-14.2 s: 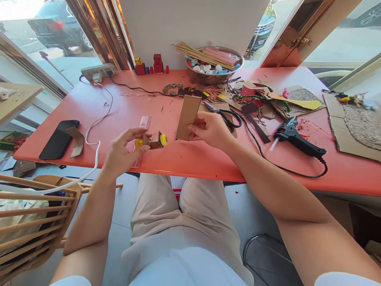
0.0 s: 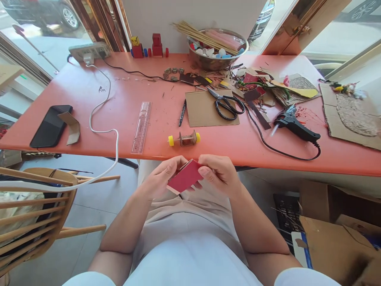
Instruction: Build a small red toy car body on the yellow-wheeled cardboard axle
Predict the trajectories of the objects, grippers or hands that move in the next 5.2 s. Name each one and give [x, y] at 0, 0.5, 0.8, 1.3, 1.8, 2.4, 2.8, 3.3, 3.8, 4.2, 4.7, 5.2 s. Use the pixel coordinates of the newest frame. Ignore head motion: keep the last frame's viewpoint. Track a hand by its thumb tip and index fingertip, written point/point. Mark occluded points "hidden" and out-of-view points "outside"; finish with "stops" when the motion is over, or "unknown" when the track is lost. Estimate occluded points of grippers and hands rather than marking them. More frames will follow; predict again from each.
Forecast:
red-backed cardboard strip: [186, 175] [194, 165] [214, 161] [194, 125] [191, 128] [191, 130] [191, 128] [191, 137] [189, 139] [189, 138] [190, 143] [189, 124]
yellow-wheeled cardboard axle: [185, 140] [185, 140] [185, 140] [185, 140] [185, 139] [185, 139] [185, 140] [178, 140] [176, 140] [176, 139] [176, 138] [184, 130]
left hand: [180, 158]/[190, 177] [179, 150]/[182, 151] [190, 153]/[190, 154] [175, 145]/[173, 134] [178, 145]/[179, 125] [177, 145]/[181, 127] [178, 145]/[183, 130] [179, 143]/[184, 133] [174, 144]/[183, 133] [175, 144]/[183, 132] [178, 142]/[186, 130] [188, 133]/[183, 123]
right hand: [200, 167]/[205, 179] [199, 154]/[188, 144] [196, 154]/[187, 149] [194, 120]/[181, 120] [191, 127]/[182, 134] [189, 127]/[180, 136] [188, 126]/[184, 136] [193, 135]/[175, 135] [192, 134]/[176, 130] [192, 134]/[175, 130] [192, 140]/[176, 130] [183, 143]/[176, 122]

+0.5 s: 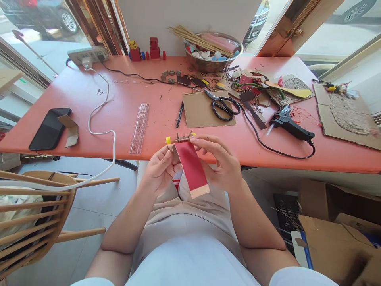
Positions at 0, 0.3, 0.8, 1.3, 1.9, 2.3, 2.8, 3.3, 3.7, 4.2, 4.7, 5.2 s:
red-backed cardboard strip: [191, 165] [211, 161] [192, 125] [188, 129] [188, 130] [188, 129] [188, 137] [186, 139] [187, 138] [187, 144] [187, 125] [187, 120]
yellow-wheeled cardboard axle: [181, 139] [181, 139] [181, 139] [183, 140] [183, 140] [182, 140] [176, 141] [174, 141] [174, 140] [174, 139] [181, 131] [182, 131]
left hand: [176, 150]/[180, 151] [186, 153]/[187, 154] [173, 146]/[170, 135] [177, 146]/[177, 126] [175, 146]/[179, 128] [176, 146]/[181, 131] [177, 144]/[181, 134] [172, 144]/[181, 134] [173, 145]/[181, 132] [175, 143]/[184, 131] [185, 134]/[181, 124] unknown
right hand: [196, 154]/[185, 144] [193, 154]/[184, 149] [191, 121]/[178, 121] [188, 128]/[180, 134] [186, 128]/[178, 137] [185, 127]/[182, 137] [190, 135]/[173, 136] [189, 135]/[173, 131] [190, 134]/[172, 131] [189, 141]/[173, 131] [180, 143]/[174, 123] [182, 137]/[175, 122]

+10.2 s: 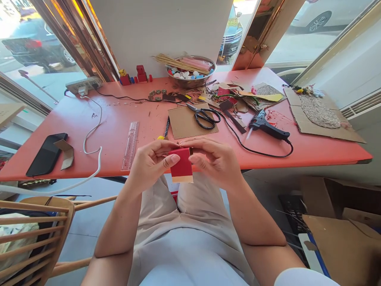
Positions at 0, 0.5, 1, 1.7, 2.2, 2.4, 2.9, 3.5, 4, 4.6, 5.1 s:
red-backed cardboard strip: [182, 164] [182, 176] [182, 187] [180, 180] [178, 193] [180, 187] [172, 181] [171, 176] [175, 172] [178, 172] [204, 153]
left hand: [188, 158]/[179, 153] [187, 171]/[182, 173] [182, 184]/[184, 184] [185, 180]/[178, 185] [180, 189]/[172, 200] [175, 183]/[177, 183] [167, 167]/[176, 178] [178, 166]/[160, 183] [173, 171]/[171, 182] [165, 169]/[172, 177] [165, 154]/[165, 146]
right hand: [181, 154]/[175, 152] [180, 170]/[179, 172] [179, 175]/[186, 182] [180, 173]/[189, 182] [174, 181]/[191, 194] [181, 172]/[197, 186] [178, 179]/[179, 182] [172, 183]/[185, 176] [174, 183]/[189, 173] [177, 184]/[189, 169] [211, 156]/[214, 151]

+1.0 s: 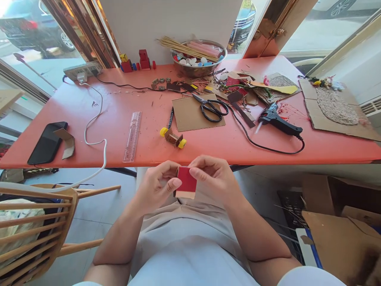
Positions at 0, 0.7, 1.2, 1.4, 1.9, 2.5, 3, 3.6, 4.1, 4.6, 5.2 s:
red-backed cardboard strip: [186, 181] [183, 174] [181, 186] [183, 180] [175, 174] [175, 169] [179, 166] [182, 165] [211, 146] [211, 149] [209, 152]
yellow-wheeled cardboard axle: [173, 138] [173, 138] [173, 138] [173, 138] [173, 138] [173, 138] [173, 138] [173, 138] [173, 138] [167, 132] [172, 133]
left hand: [187, 179]/[187, 177] [189, 174]/[181, 178] [183, 183]/[174, 193] [178, 177]/[180, 176] [172, 160]/[179, 171] [183, 159]/[163, 176] [176, 165]/[174, 175] [169, 162]/[175, 170] [168, 147]/[169, 138] [166, 139]/[165, 130] [166, 139]/[173, 127]
right hand: [184, 169]/[190, 176] [184, 167]/[193, 176] [178, 174]/[195, 188] [185, 165]/[202, 180] [182, 173]/[183, 175] [177, 177]/[189, 170] [179, 177]/[193, 167] [182, 178]/[194, 163] [219, 150]/[221, 145] [207, 156]/[221, 150] [216, 156]/[220, 153]

